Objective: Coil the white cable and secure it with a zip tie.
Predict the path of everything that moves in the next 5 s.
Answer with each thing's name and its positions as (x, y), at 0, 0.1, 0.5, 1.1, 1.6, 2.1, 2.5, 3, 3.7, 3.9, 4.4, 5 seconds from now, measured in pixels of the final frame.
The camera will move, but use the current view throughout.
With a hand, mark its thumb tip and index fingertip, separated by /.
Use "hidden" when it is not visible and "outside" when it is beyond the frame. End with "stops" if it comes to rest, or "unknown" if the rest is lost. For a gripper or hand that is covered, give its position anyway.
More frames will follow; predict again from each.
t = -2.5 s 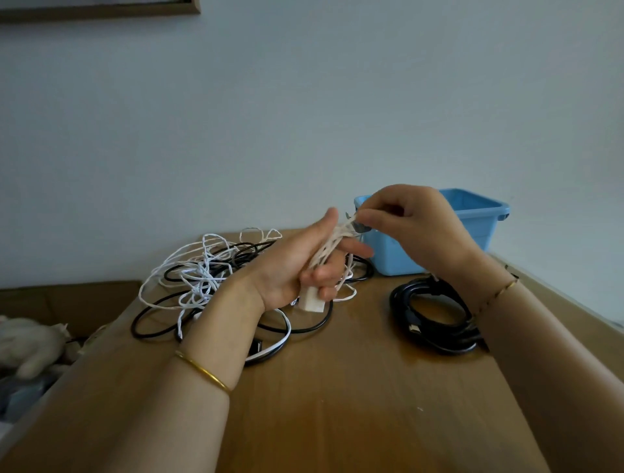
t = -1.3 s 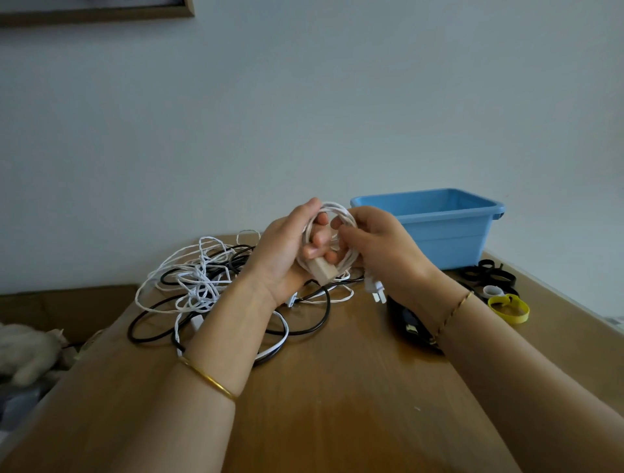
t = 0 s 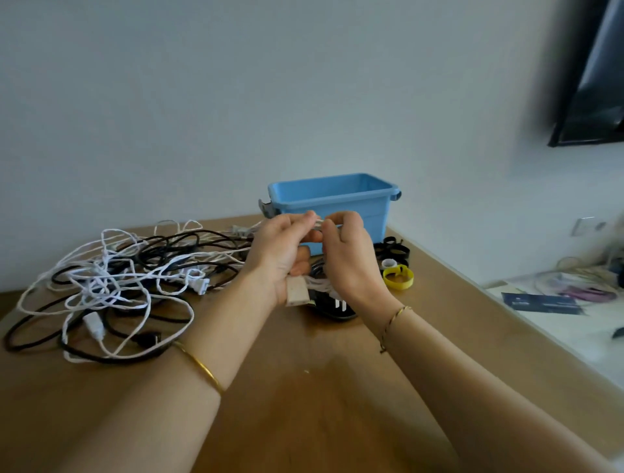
short white extension cord: (308, 278) (319, 276) (355, 255) (350, 252) (304, 251) (242, 238) (229, 248) (241, 245) (247, 242) (248, 247) (242, 253) (243, 254)
white cable tie strap: (389, 264) (389, 264) (389, 264) (364, 241) (335, 215) (244, 209) (223, 231) (254, 221) (248, 214) (246, 213) (242, 208) (249, 215)
left hand: (313, 214)/(318, 223) (324, 213)/(327, 222) (333, 215)/(340, 219) (327, 208)/(334, 213) (276, 205)/(281, 212) (210, 189)/(217, 197) (217, 190)/(223, 201) (226, 190)/(231, 198) (228, 191)/(234, 195) (228, 191)/(234, 199) (236, 200)/(231, 213) (235, 206)/(238, 216)
right hand: (328, 214)/(324, 221) (340, 215)/(333, 223) (399, 238)/(387, 240) (385, 254)/(387, 260) (338, 206)/(336, 214) (253, 202)/(247, 205) (229, 239)/(225, 238) (242, 215)/(251, 214) (249, 209)/(261, 210) (249, 211)/(257, 213) (247, 216)/(255, 217) (232, 214)/(249, 214)

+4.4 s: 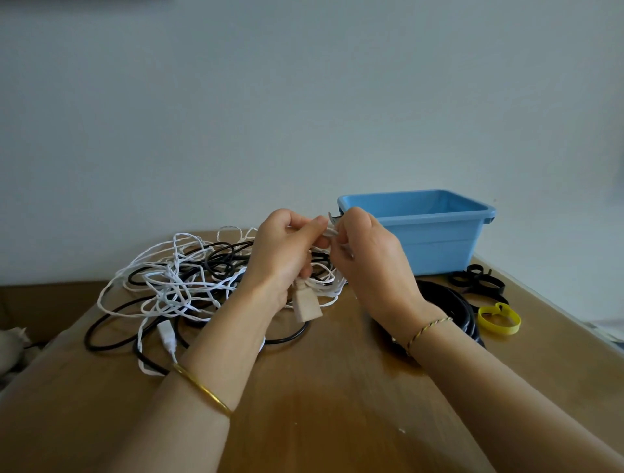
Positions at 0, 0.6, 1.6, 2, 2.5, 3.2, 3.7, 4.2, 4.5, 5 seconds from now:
short white extension cord: (326, 275) (318, 277) (338, 279) (344, 281) (350, 276) (348, 278) (339, 281) (408, 292) (418, 319) (419, 320)
white cable tie strap: (331, 225) (335, 233) (345, 233) (350, 234) (343, 239) (345, 244) (336, 240) (402, 250) (412, 286) (419, 287)
long twisted white extension cord: (174, 294) (174, 294) (174, 294) (174, 294) (174, 294) (174, 294) (174, 294) (174, 294) (174, 294) (210, 299)
left hand: (321, 215)/(315, 229) (319, 222)/(322, 233) (327, 234)/(330, 239) (333, 234)/(336, 243) (342, 241)/(340, 236) (338, 250)/(339, 241) (340, 242)/(323, 240) (322, 258)/(330, 238) (290, 260)/(304, 242) (195, 289)/(207, 272)
right hand: (334, 234)/(345, 237) (318, 231)/(335, 232) (341, 231)/(344, 227) (340, 232)/(341, 227) (341, 225)/(347, 214) (341, 224)/(341, 234) (333, 232)/(332, 247) (392, 236)/(400, 250) (413, 275)/(420, 279) (308, 275)/(307, 283)

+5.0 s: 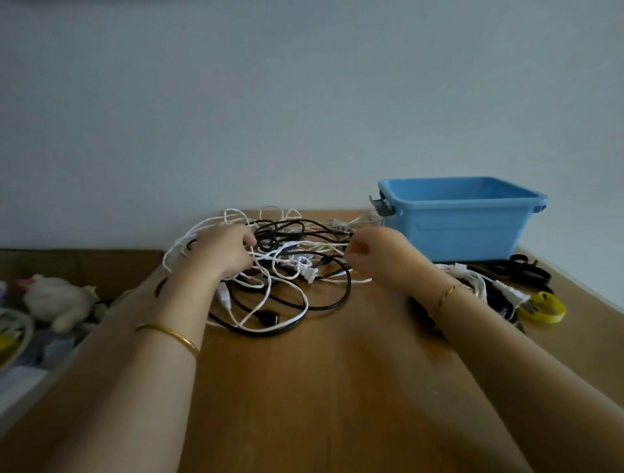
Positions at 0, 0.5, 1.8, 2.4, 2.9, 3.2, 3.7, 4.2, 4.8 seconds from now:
long twisted white extension cord: (255, 268) (232, 259) (287, 278) (284, 273) (277, 278) (278, 275) (271, 284) (279, 308) (295, 291)
left hand: (245, 257)/(256, 243) (236, 217)/(228, 223) (321, 268)/(339, 268) (312, 180)/(316, 187) (264, 171)/(278, 183) (288, 157)/(314, 162) (237, 150)/(242, 130) (224, 146)/(200, 134) (304, 179)/(328, 184)
right hand: (350, 250)/(348, 258) (259, 263)/(278, 264) (401, 140)/(381, 140) (367, 185)/(357, 203) (315, 223)/(311, 226) (352, 195)/(354, 199) (301, 240)/(295, 265) (303, 262)/(283, 269) (327, 176)/(327, 179)

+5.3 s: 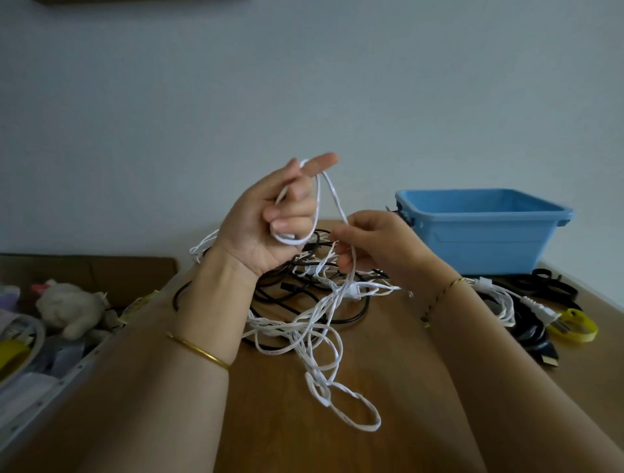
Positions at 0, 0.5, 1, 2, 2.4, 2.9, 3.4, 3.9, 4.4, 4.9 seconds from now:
long twisted white extension cord: (325, 307) (325, 320) (343, 330) (340, 335) (347, 333) (354, 322) (360, 312) stops
left hand: (314, 166)/(348, 164) (252, 167)/(248, 148) (320, 201)/(326, 163) (239, 163)/(265, 158) (296, 189)/(289, 162) (338, 194)/(386, 231) (257, 131)/(292, 120) (180, 115)/(211, 102) (288, 145)/(322, 144) (273, 152)/(304, 146)
right hand: (333, 230)/(334, 242) (318, 263)/(305, 268) (347, 226)/(342, 226) (323, 284)/(313, 292) (334, 250)/(344, 261) (358, 199)/(365, 201) (365, 249)/(362, 251) (400, 284)/(403, 292) (389, 226)/(367, 206) (318, 247)/(312, 260)

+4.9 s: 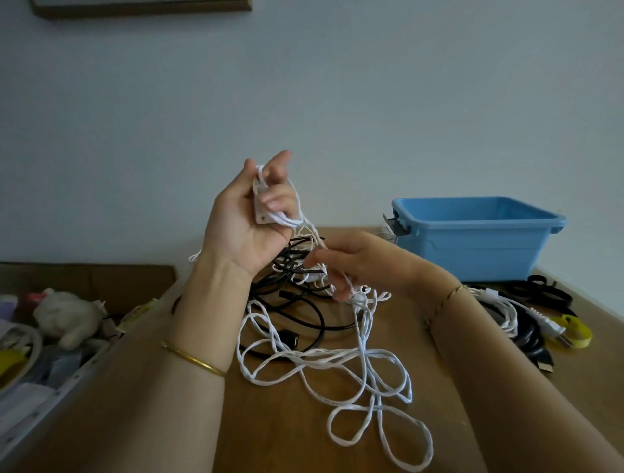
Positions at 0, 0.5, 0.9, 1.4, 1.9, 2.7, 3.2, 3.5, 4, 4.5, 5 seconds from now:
long twisted white extension cord: (361, 317) (369, 335) (396, 310) (395, 309) (363, 315) (368, 316) (367, 319) (356, 319) (357, 330) (381, 338) (395, 312)
left hand: (271, 163)/(301, 157) (273, 177)/(256, 147) (348, 226)/(349, 202) (312, 193)/(321, 187) (254, 166)/(249, 142) (311, 210)/(316, 209) (334, 212)/(373, 215) (276, 165)/(317, 161) (241, 161)/(245, 159) (314, 206)/(317, 174) (349, 245)/(349, 257)
right hand: (316, 256)/(310, 268) (332, 271)/(321, 271) (348, 216)/(339, 208) (350, 223)/(341, 217) (373, 244)/(371, 253) (352, 191)/(345, 198) (366, 199)/(358, 197) (325, 245)/(321, 257) (319, 289)/(319, 292) (333, 245)/(328, 248) (335, 202)/(348, 201)

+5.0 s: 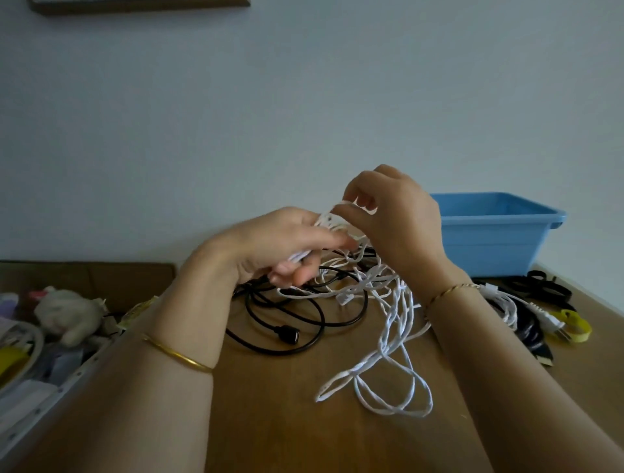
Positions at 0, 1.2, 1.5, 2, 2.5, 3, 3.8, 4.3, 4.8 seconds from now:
long twisted white extension cord: (395, 307) (365, 323) (378, 334) (375, 320) (373, 319) (376, 330) (389, 330) (396, 327) (390, 334)
left hand: (348, 241)/(349, 253) (264, 134)/(299, 150) (202, 98)/(232, 106) (300, 163)/(331, 178) (290, 155)/(351, 182) (241, 155)/(266, 152) (344, 214)/(344, 252) (316, 227)/(303, 250) (263, 174)/(283, 183)
right hand: (334, 198)/(348, 197) (333, 230)/(324, 243) (395, 257)/(390, 268) (354, 195)/(342, 215) (348, 213)/(336, 227) (317, 277)/(310, 282) (346, 230)/(352, 220) (372, 204)/(360, 216) (365, 225)/(373, 257)

